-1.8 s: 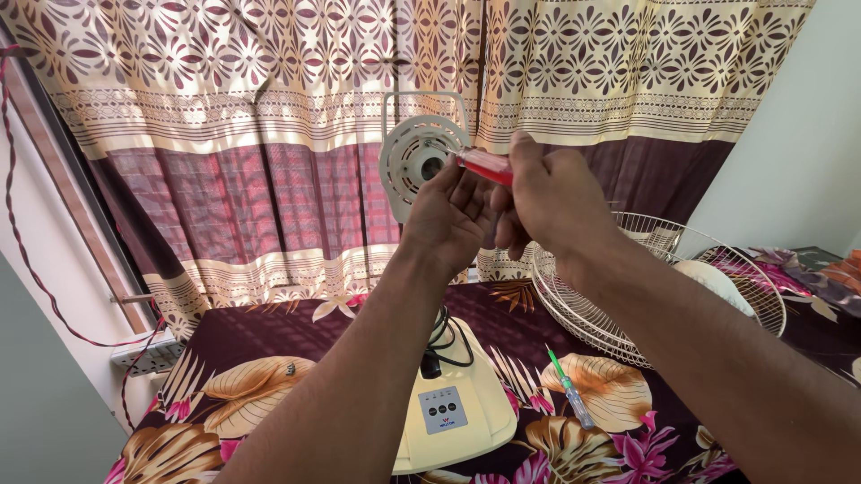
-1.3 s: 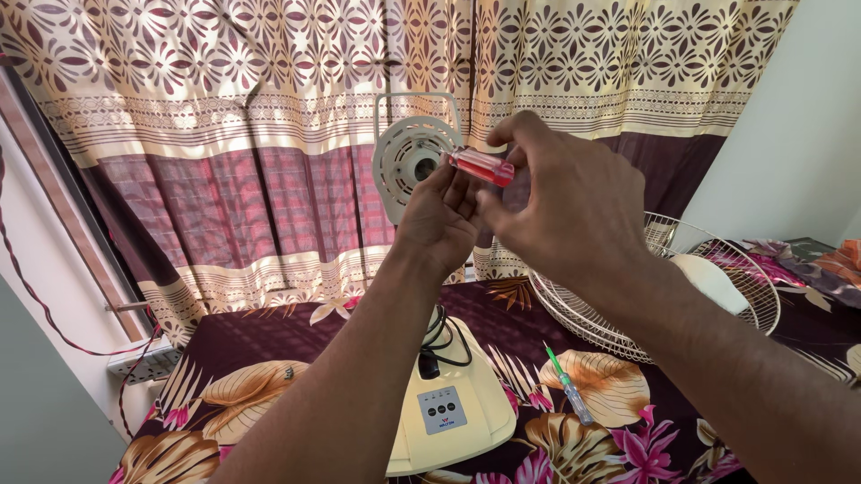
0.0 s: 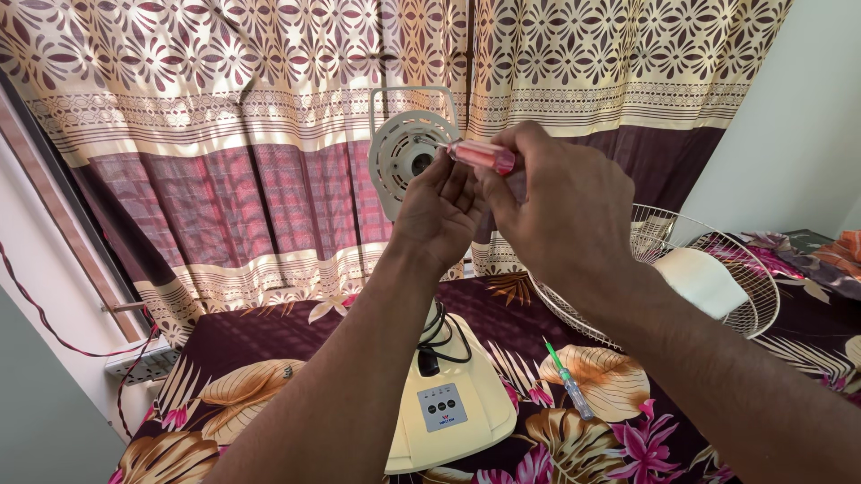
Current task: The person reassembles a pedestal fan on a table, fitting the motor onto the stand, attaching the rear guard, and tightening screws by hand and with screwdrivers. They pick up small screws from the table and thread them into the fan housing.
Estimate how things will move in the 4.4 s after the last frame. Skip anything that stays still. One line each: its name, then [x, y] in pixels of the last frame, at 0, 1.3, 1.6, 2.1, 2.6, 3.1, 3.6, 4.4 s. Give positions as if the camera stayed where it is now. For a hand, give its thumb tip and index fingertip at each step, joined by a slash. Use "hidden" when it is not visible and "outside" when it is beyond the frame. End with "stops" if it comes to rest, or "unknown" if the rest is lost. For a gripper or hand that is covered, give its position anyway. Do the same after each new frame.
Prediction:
red-handled screwdriver: [478, 156] [470, 156] [471, 155] [473, 154] [459, 152] [477, 157] [502, 205] [516, 361]
left hand: [439, 152]/[460, 155] [439, 150]/[463, 156] [439, 153]/[464, 153] [443, 150]/[465, 153] [448, 149]/[468, 157] [448, 153]/[474, 159] [487, 192]/[501, 204] [508, 340]/[506, 338]
right hand: [483, 175]/[502, 146] [478, 182]/[500, 151] [477, 181]/[505, 155] [462, 162]/[519, 187] [469, 152]/[514, 199] [469, 161]/[522, 190] [514, 225]/[543, 265] [515, 377]/[522, 392]

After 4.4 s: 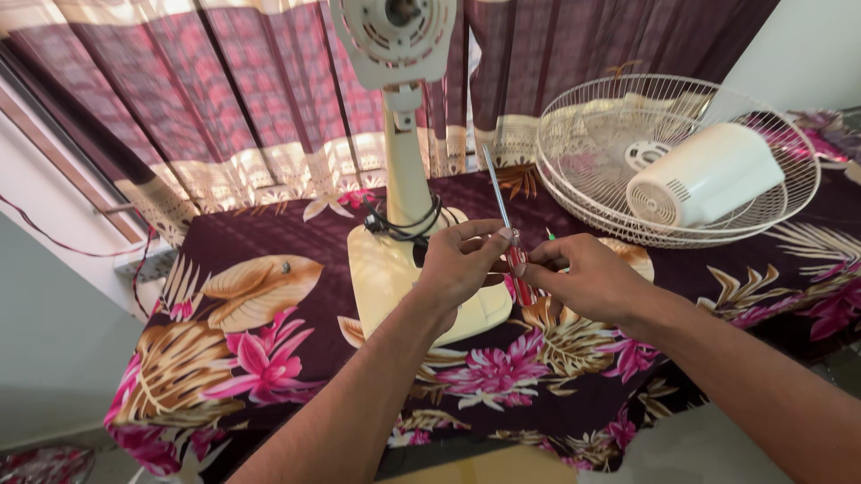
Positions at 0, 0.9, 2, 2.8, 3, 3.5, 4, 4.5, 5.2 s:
red-handled screwdriver: [513, 251] [526, 276] [528, 284] stops
bunch of small metal screws: [285, 268] [285, 268] [285, 268] [285, 268] [296, 270] [317, 274] [317, 277] [322, 280] [329, 272]
left hand: [508, 233]/[507, 232] [525, 309]/[513, 303] [502, 293]/[489, 299] [326, 279]/[320, 280] [314, 283]/[312, 276] [331, 284]/[328, 271] [334, 287]/[333, 282] [339, 291]/[336, 292] [349, 283]/[352, 281]
right hand: [514, 269]/[520, 284] [524, 297]/[523, 309] [505, 282]/[510, 282] [362, 274]/[366, 273] [344, 279]/[349, 273] [341, 291]/[343, 271] [337, 293]/[343, 281] [348, 294]/[351, 287] [355, 285]/[358, 277]

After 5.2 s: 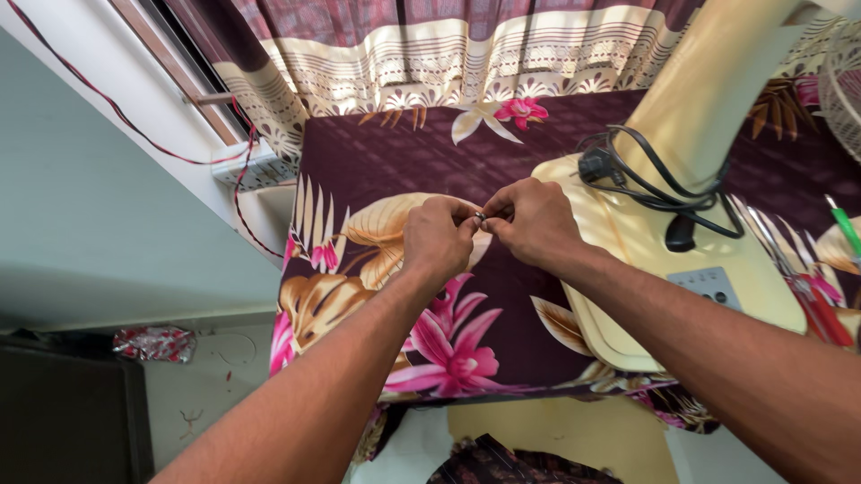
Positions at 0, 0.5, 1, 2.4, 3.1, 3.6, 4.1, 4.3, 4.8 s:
small metal screw: hidden hidden hidden [522, 238] [556, 176] [633, 86] outside outside outside
bunch of small metal screws: [480, 216] [512, 291] [511, 307] [514, 320] [514, 320] [514, 320] hidden hidden hidden
left hand: [476, 219]/[476, 216] [498, 290]/[497, 282] [497, 304]/[496, 294] [517, 235]/[519, 243] [554, 173]/[553, 183] [621, 84]/[614, 109] outside/[707, 8] outside outside
right hand: [485, 223]/[486, 213] [516, 290]/[510, 279] [511, 303]/[504, 293] [530, 243]/[532, 236] [567, 183]/[576, 178] [641, 105]/[647, 88] outside outside outside

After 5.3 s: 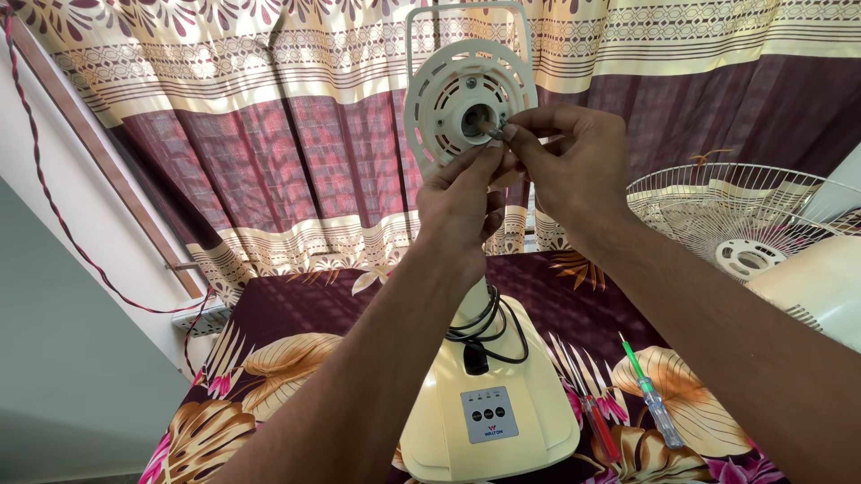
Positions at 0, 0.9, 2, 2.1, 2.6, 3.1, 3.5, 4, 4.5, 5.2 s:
small metal screw: [502, 130] [504, 120] [507, 118] [507, 118] [505, 115] [505, 111] stops
left hand: [497, 147]/[502, 149] [498, 142]/[506, 143] [489, 134]/[521, 137] [489, 135]/[521, 135] [489, 134]/[522, 123] [483, 131]/[523, 121] [479, 129]/[522, 120] [472, 130]/[513, 127] stops
right hand: [506, 129]/[505, 124] [512, 121]/[514, 120] [508, 113]/[520, 108] [510, 111]/[522, 110] [514, 117]/[519, 107] [510, 109]/[520, 105] [518, 116]/[516, 100] [509, 117]/[517, 107] [507, 113]/[517, 108] [509, 110]/[522, 100]

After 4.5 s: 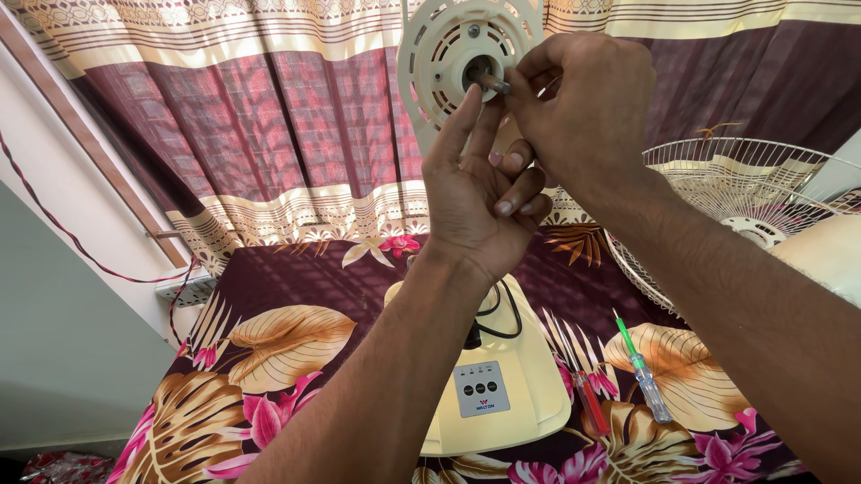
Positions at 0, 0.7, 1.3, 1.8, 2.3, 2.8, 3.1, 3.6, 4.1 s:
left hand: [470, 90]/[514, 87] [470, 85]/[520, 85] [461, 91]/[516, 91] [463, 89]/[516, 89] [470, 84]/[518, 86] [466, 88]/[517, 88] [471, 83]/[525, 82] [491, 86]/[539, 85] [483, 87]/[538, 78]
right hand: [509, 75]/[521, 70] [512, 72]/[526, 61] [513, 73]/[524, 64] [511, 68]/[527, 68] [519, 73]/[533, 68] [515, 71]/[528, 66] [522, 68]/[529, 70] stops

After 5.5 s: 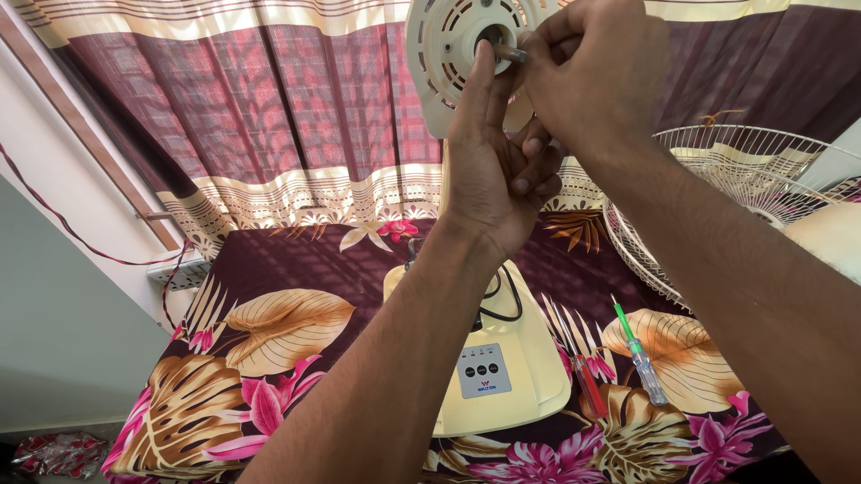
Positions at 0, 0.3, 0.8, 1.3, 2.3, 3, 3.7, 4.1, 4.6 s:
left hand: [478, 52]/[539, 52] [478, 51]/[539, 49] [483, 53]/[544, 60] [478, 55]/[538, 55] [458, 93]/[441, 107] [465, 35]/[443, 8] [466, 36]/[448, 17] stops
right hand: [525, 33]/[540, 39] [524, 33]/[538, 33] [535, 40]/[539, 50] [534, 52]/[540, 28] [535, 48]/[540, 34] [533, 62]/[541, 47] [537, 60]/[540, 48] [540, 51]/[542, 47] [542, 60]/[538, 39]

